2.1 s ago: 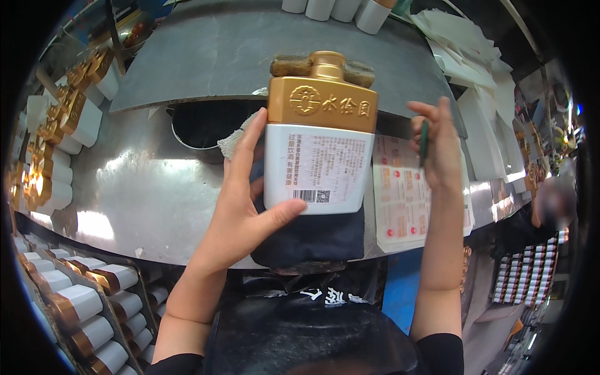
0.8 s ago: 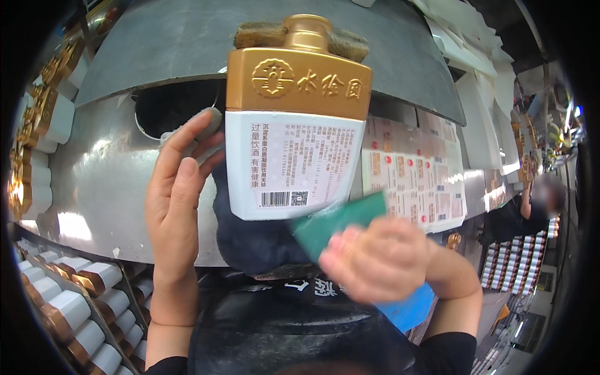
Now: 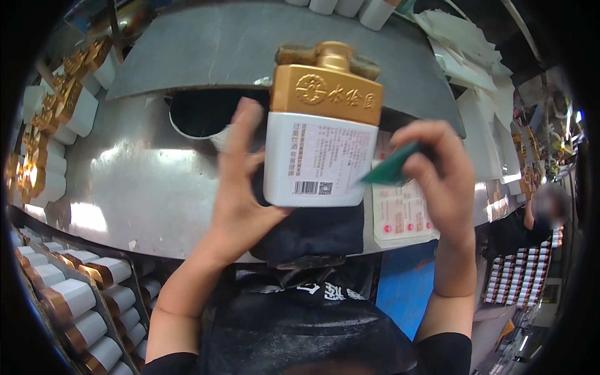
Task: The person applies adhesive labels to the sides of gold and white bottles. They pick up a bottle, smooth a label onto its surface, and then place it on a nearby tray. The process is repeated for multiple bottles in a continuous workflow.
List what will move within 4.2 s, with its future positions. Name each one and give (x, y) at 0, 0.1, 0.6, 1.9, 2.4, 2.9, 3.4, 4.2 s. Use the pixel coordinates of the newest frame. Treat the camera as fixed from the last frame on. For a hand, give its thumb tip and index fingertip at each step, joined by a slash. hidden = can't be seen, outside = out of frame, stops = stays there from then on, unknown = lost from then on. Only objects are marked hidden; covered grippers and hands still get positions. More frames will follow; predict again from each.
gold and white bottle: (322, 127) (319, 127) (332, 154) (283, 141) (307, 131) (313, 130) stops
green plastic scraper: (392, 167) (422, 160) (408, 210) (410, 173) (423, 241) (383, 224) (364, 216) (375, 234)
clear front label with red logo: hidden hidden hidden (425, 154) (364, 180) (324, 166) (319, 159) (322, 165)
left hand: (303, 209)/(252, 112) (296, 206)/(237, 109) (306, 213)/(279, 131) (289, 214)/(235, 127) (296, 206)/(283, 116) (304, 189)/(271, 96) (307, 158)/(265, 81) (310, 198)/(259, 109)
right hand: (404, 154)/(396, 127) (432, 138)/(413, 117) (396, 158)/(383, 126) (407, 147)/(409, 146) (396, 179)/(385, 173) (364, 158)/(382, 129) (338, 163)/(372, 115) (355, 176)/(367, 136)

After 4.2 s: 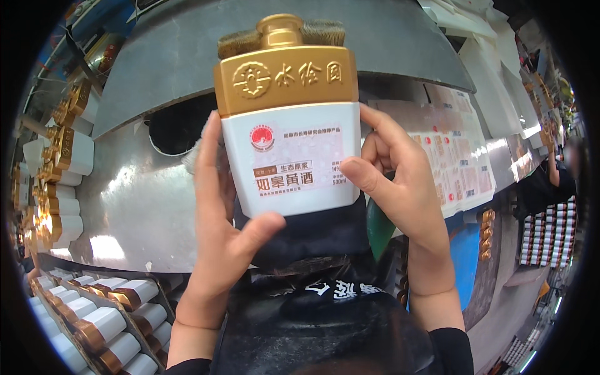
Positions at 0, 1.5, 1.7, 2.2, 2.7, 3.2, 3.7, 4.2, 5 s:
gold and white bottle: (290, 118) (291, 123) (292, 123) (292, 124) (290, 123) (288, 122) (275, 122) stops
green plastic scraper: (378, 228) (371, 230) (366, 226) (360, 226) (358, 225) (357, 224) (383, 155) (252, 195) (315, 212)
left hand: (286, 203)/(213, 117) (252, 179)/(265, 139) (257, 176)/(271, 135) (258, 173)/(277, 138) (257, 174)/(276, 139) (255, 176)/(259, 123) (281, 192)/(219, 101) (200, 180)/(201, 117) (195, 169)/(199, 118)
right hand: (340, 164)/(351, 110) (380, 215)/(390, 207) (371, 214)/(384, 210) (365, 213)/(379, 211) (362, 209)/(378, 209) (365, 212)/(380, 209) (381, 164)/(390, 101) (299, 194)/(278, 183) (344, 222)/(328, 215)

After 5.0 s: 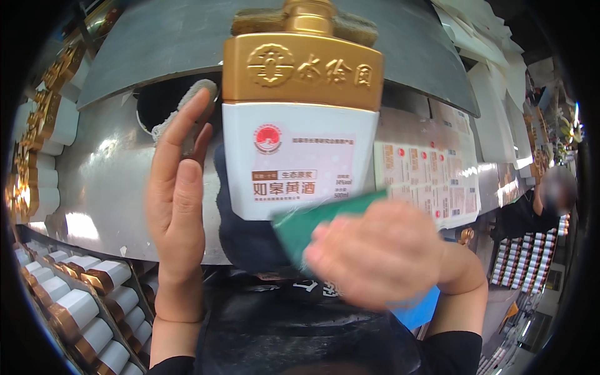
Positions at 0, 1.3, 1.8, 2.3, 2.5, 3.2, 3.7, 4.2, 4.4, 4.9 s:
gold and white bottle: (301, 114) (279, 135) (301, 113) (302, 130) (303, 129) (300, 130) (298, 132) (299, 131) (300, 131) (304, 119)
green plastic scraper: (317, 223) (402, 140) (483, 166) (459, 123) (440, 101) (416, 83) (413, 79) (415, 73) (414, 75) (459, 128)
clear front label with red logo: (303, 166) (280, 183) (304, 162) (306, 181) (306, 179) (304, 181) (302, 181) (302, 179) (303, 180) (306, 169)
small clear neck label: hidden hidden (355, 33) (317, 43) (318, 44) (309, 47) (308, 48) (310, 46) (309, 48) (313, 29)
left hand: (188, 160)/(197, 100) (159, 124)/(174, 91) (221, 31)/(252, 17) (293, 40)/(282, 22) (303, 42)/(292, 21) (291, 48)/(290, 31) (292, 49)/(292, 31) (289, 51)/(291, 32) (289, 55)/(286, 33) (269, 44)/(266, 33)
right hand: (345, 235)/(333, 230) (381, 110)/(377, 100) (412, 44)/(367, 54) (377, 35)/(345, 55) (368, 31)/(357, 20) (331, 43)/(334, 27) (331, 43)/(327, 21) (337, 42)/(333, 24) (338, 45)/(330, 28) (413, 65)/(405, 49)

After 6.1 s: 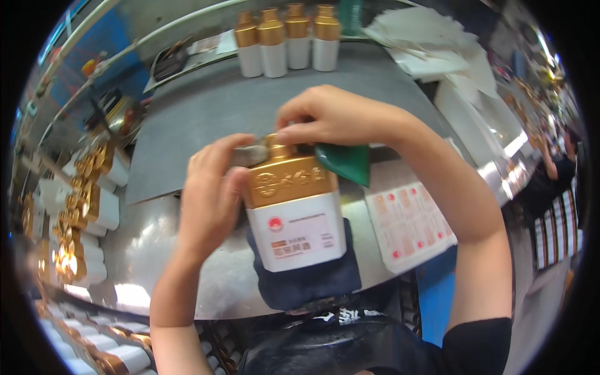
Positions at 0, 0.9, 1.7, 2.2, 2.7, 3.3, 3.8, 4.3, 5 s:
gold and white bottle: (293, 204) (486, 265) (480, 251) (480, 250) (480, 250) (480, 250) hidden hidden hidden
gold and white bottle: (326, 41) (326, 41) (326, 41) (294, 46) (308, 157) (277, 202) (261, 213) (238, 232) (255, 240)
green plastic scraper: (347, 162) (485, 271) (487, 274) (489, 276) (419, 276) (356, 293) (443, 245) (454, 187) (456, 160)
clear back label with barcode: hidden hidden hidden hidden hidden hidden hidden (442, 154) (449, 139)
left hand: (234, 168)/(234, 145) (166, 140)/(177, 132) (162, 73)/(163, 67) (292, 16)/(283, 15) (273, 72)/(272, 52) (265, 135)/(258, 139) (240, 217)/(235, 196) (182, 208)/(197, 193) (182, 222)/(174, 195)
right hand: (282, 147)/(281, 145) (496, 255)/(494, 260) (490, 260)/(490, 262) (503, 257)/(502, 256) (394, 250)/(428, 186) (307, 264)/(321, 198) (437, 208)/(432, 204) (448, 159)/(448, 150) (460, 140)/(461, 141)

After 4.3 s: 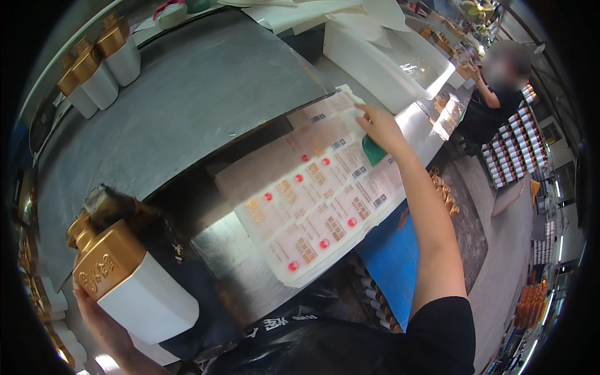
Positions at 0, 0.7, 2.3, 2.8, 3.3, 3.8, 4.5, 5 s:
gold and white bottle: (134, 281) (147, 287) (149, 259) (146, 258) (140, 262) (143, 261) (143, 262) (142, 266)
green plastic scraper: (373, 150) (373, 116) (211, 311) (220, 328) (211, 319) (208, 315) (213, 317) (209, 315)
clear back label with barcode: (349, 114) (358, 93) (154, 304) (147, 299) (145, 307) (146, 303) (145, 304) (142, 308)
left hand: (75, 288)/(84, 263) (78, 303)/(64, 279) (126, 293)/(81, 254) (141, 320)/(87, 265) (122, 311)/(81, 264) (118, 295)/(80, 256) (134, 317)/(88, 262) (119, 305)/(79, 259)
right hand: (358, 119)/(357, 108) (373, 91)/(376, 91) (151, 279)/(153, 208) (179, 299)/(158, 220) (160, 287)/(152, 210) (157, 280)/(147, 210) (165, 285)/(148, 208) (156, 280)/(151, 209)

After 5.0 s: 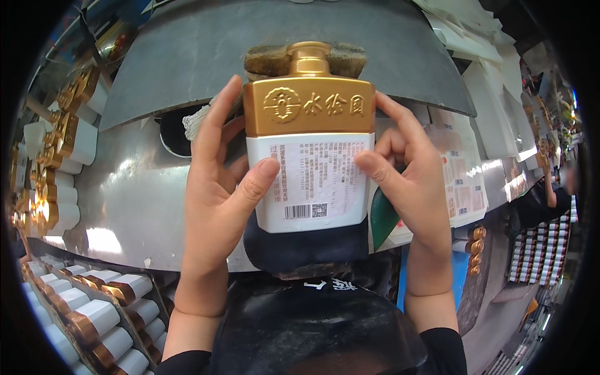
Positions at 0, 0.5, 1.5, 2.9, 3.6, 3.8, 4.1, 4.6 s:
green plastic scraper: (382, 217) (381, 218) (381, 220) (426, 140) (300, 174) (327, 219) (385, 152) (373, 188)
clear back label with barcode: (314, 180) (317, 179) (316, 180) (315, 181) (296, 182) stops
left hand: (281, 162)/(235, 86) (290, 167)/(238, 85) (297, 169)/(241, 88) (303, 219)/(246, 123) (220, 187)/(220, 131) (222, 178)/(225, 130) (221, 173)/(223, 132) (228, 175)/(233, 137)
right hand: (351, 159)/(373, 100) (349, 169)/(371, 101) (349, 162)/(372, 102) (441, 111)/(423, 99) (341, 187)/(319, 178) (357, 216)/(339, 209) (407, 181)/(394, 172) (374, 233)/(366, 222)

